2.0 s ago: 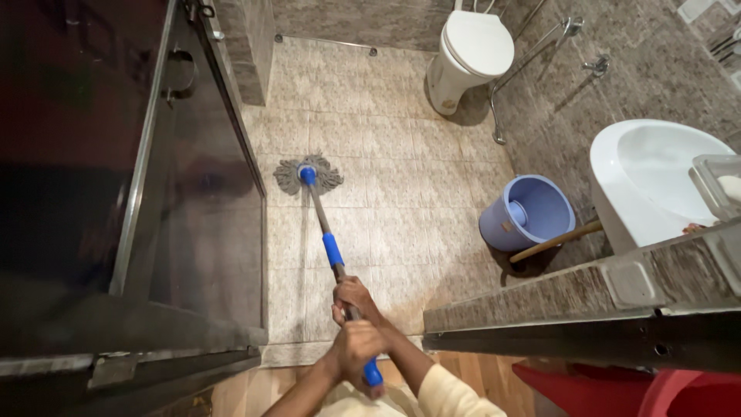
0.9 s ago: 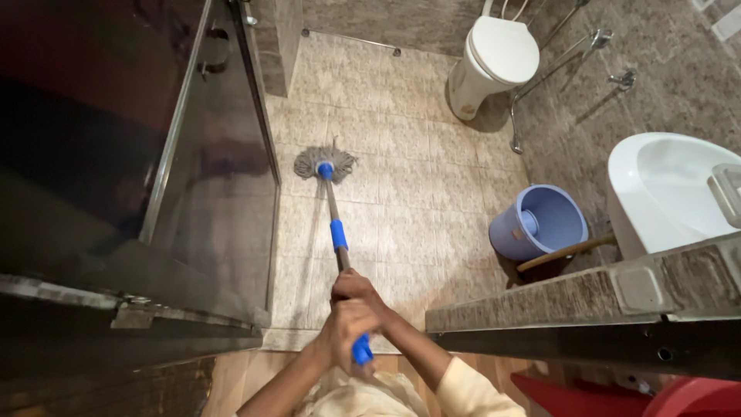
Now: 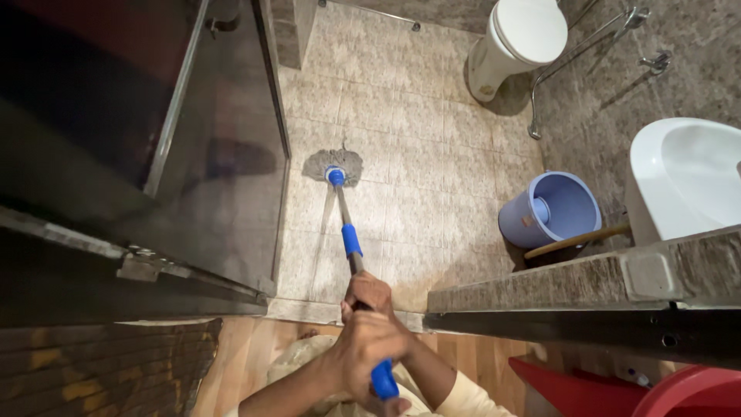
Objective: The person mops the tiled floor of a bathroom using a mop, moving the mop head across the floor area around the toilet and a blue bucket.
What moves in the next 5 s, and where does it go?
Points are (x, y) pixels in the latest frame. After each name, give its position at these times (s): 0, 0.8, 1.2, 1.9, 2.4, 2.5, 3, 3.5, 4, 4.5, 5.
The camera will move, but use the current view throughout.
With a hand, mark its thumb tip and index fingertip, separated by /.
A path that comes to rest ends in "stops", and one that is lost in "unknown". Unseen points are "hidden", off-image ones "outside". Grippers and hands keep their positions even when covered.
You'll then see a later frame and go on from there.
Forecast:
mop with blue grips and grey string head: (351, 240) (374, 253) (366, 201) (338, 89) (324, 68) (321, 77) (316, 86) (318, 86) (326, 90) (320, 84) (325, 80)
left hand: (401, 397)/(389, 359) (429, 404)/(434, 368) (413, 337)/(407, 309) (384, 181)/(379, 169) (376, 151)/(371, 147) (379, 155)/(375, 156) (358, 161)/(353, 148) (375, 158)/(364, 148) (384, 157)/(374, 149) (369, 152)/(364, 143) (366, 145)/(362, 138)
right hand: (343, 297)/(355, 302) (374, 314)/(384, 320) (367, 264)/(372, 263) (338, 150)/(350, 149) (330, 132)/(340, 126) (328, 138)/(341, 135) (323, 137)/(325, 134) (327, 137)/(334, 134) (333, 148)/(342, 142) (329, 131)/(335, 132) (329, 129)/(337, 127)

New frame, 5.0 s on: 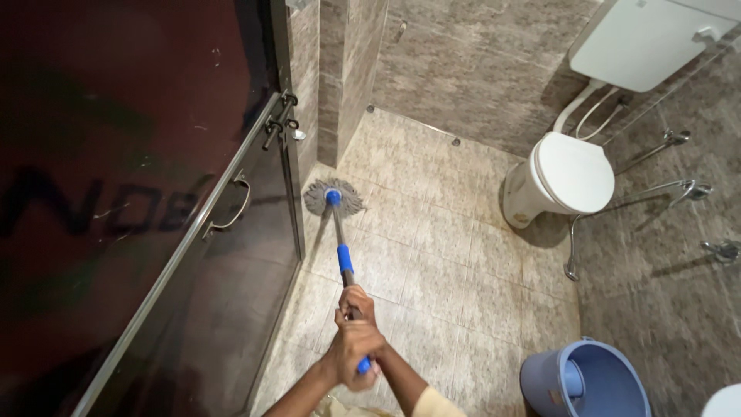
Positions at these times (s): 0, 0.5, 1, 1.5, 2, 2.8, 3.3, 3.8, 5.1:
mop with blue grips and grey string head: (345, 258) (351, 273) (344, 247) (338, 254) (334, 268) (341, 265) (356, 240) (397, 192) (421, 85)
left hand: (375, 366)/(373, 352) (391, 380)/(387, 377) (378, 352)/(374, 348) (354, 375)/(354, 366) (354, 414)/(351, 400) (342, 399)/(346, 388) (359, 358)/(358, 349) (412, 292)/(411, 269) (455, 130)/(449, 132)
right hand: (339, 307)/(348, 307) (344, 328)/(354, 330) (342, 291)/(346, 299) (326, 312)/(334, 313) (323, 333)/(332, 336) (326, 329)/(333, 330) (340, 299)/(346, 298) (384, 242)/(393, 241) (414, 129)/(423, 126)

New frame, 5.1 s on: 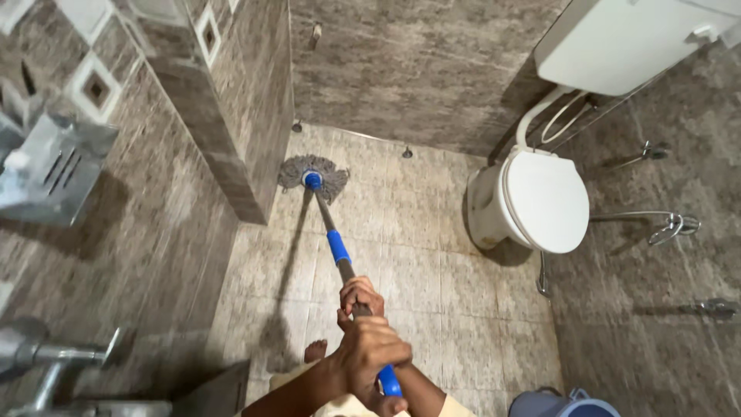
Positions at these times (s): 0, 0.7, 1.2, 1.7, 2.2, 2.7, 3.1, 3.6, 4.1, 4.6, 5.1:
mop with blue grips and grey string head: (337, 247) (341, 219) (343, 206) (342, 201) (355, 224) (372, 209) (370, 208) (385, 237) (394, 230) (396, 219) (415, 240)
left hand: (399, 402)/(389, 363) (393, 365)/(383, 336) (385, 334)/(371, 326) (361, 304)/(352, 300) (364, 338)/(353, 336) (366, 317)/(364, 322) (366, 310)/(359, 306) (385, 374)/(379, 358) (401, 373)/(405, 358) (391, 334)/(394, 313) (412, 371)/(407, 359)
right hand: (338, 308)/(350, 308) (338, 284)/(349, 283) (346, 258)/(349, 270) (333, 257)/(336, 257) (334, 278)/(341, 281) (355, 263)/(357, 270) (349, 261)/(356, 263) (363, 292)/(371, 293) (373, 294)/(382, 294) (377, 267)/(379, 275) (394, 289)/(400, 292)

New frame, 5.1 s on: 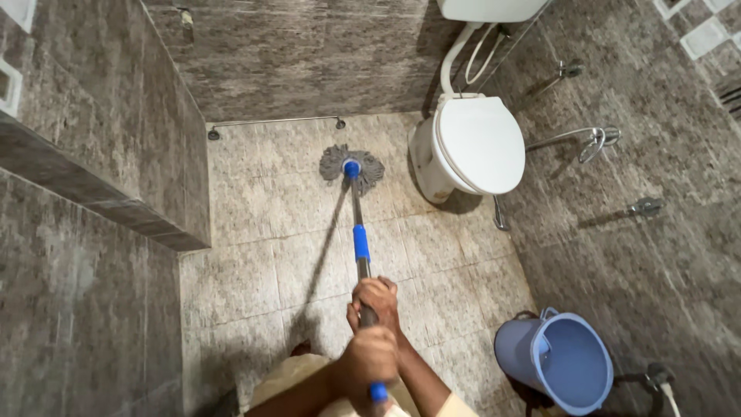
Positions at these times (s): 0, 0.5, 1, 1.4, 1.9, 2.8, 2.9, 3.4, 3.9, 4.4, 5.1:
mop with blue grips and grey string head: (360, 242) (405, 235) (404, 218) (412, 265) (420, 234) (432, 288) (427, 285) (438, 289) (429, 280) (422, 339) outside
left hand: (388, 387)/(381, 374) (436, 367)/(434, 339) (409, 321)/(402, 288) (445, 409)/(449, 376) (435, 362)/(433, 333) outside outside outside outside/(458, 414) outside outside
right hand: (352, 300)/(358, 303) (396, 300)/(402, 295) (384, 272)/(390, 267) (396, 326)/(404, 329) (402, 296)/(411, 294) (415, 352)/(429, 355) (413, 346)/(425, 350) (428, 357)/(444, 362) (430, 332)/(429, 349) (407, 410)/(417, 412) outside

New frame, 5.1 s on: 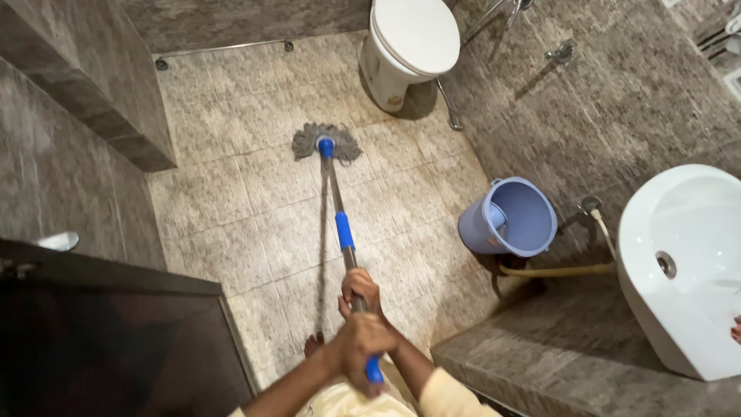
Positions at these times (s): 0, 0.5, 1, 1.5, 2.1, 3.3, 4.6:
mop with blue grips and grey string head: (344, 231) (375, 302) (405, 307) (400, 296) (431, 380) (426, 355) (349, 345)
left hand: (383, 386)/(377, 356) outside outside (454, 416)/(449, 401) outside outside outside
right hand: (342, 295)/(352, 296) (377, 368)/(389, 368) (400, 370)/(410, 365) (398, 358)/(412, 359) outside (440, 400)/(457, 402) (362, 386)/(378, 386)

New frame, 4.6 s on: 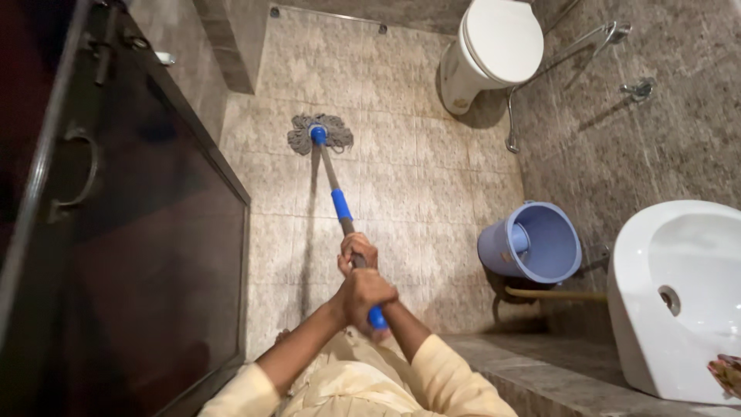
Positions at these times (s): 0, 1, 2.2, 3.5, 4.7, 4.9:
mop with blue grips and grey string head: (340, 205) (274, 219) (237, 201) (242, 231) (228, 221) (220, 239)
left hand: (392, 335)/(385, 304) (348, 348)/(336, 321) (299, 314)/(296, 289) (316, 379)/(322, 347) (289, 337)/(282, 321) (274, 381)/(272, 362)
right hand: (338, 257)/(350, 260) (285, 272)/(300, 274) (255, 258)/(261, 252) (271, 285)/(276, 291) (248, 287)/(255, 282) (239, 309)/(249, 306)

